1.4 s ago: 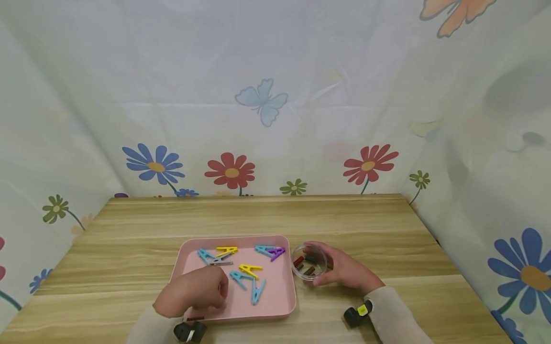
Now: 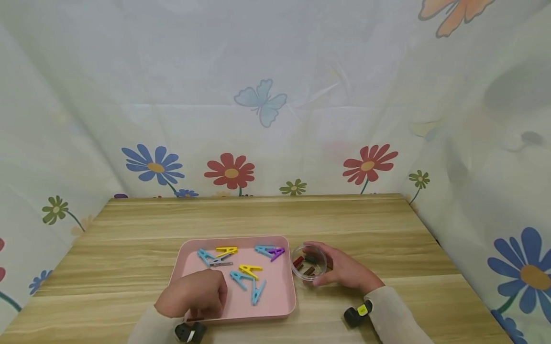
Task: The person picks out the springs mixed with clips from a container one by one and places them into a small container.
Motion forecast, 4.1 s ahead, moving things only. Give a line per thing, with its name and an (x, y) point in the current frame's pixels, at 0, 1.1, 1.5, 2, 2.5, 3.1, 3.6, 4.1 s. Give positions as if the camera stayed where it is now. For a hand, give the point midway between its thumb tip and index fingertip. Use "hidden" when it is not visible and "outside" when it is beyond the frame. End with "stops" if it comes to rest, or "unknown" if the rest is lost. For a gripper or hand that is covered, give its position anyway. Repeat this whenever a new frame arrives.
left hand: (215, 307) (208, 305) (206, 308) (203, 309) (204, 304) (216, 293) (223, 286) (230, 280)

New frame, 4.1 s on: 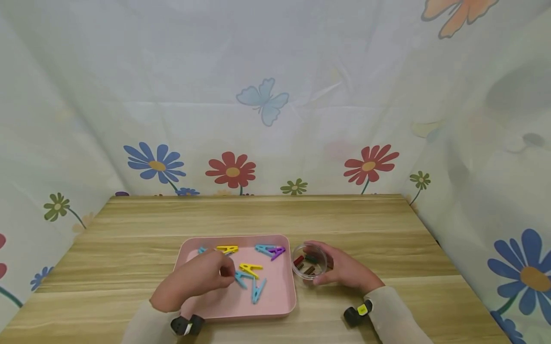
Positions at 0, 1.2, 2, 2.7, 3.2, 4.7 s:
small reddish-brown spring: hidden (238, 267) (249, 265) (256, 263) (260, 264) (277, 261)
left hand: (231, 278) (243, 271) (253, 270) (260, 268) (263, 268) (280, 264)

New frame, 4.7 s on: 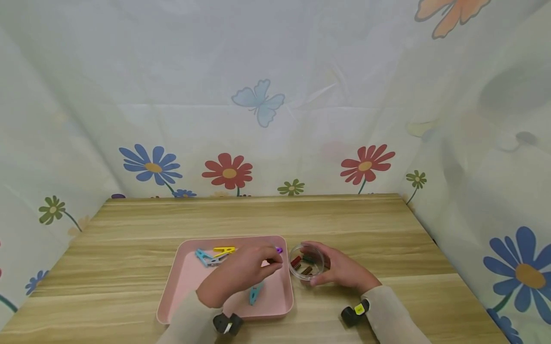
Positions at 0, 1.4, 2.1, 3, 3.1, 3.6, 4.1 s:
small reddish-brown spring: (274, 262) (293, 263) (299, 265) (301, 268) (301, 268) (301, 268) hidden
left hand: (277, 265) (293, 266) (299, 268) stops

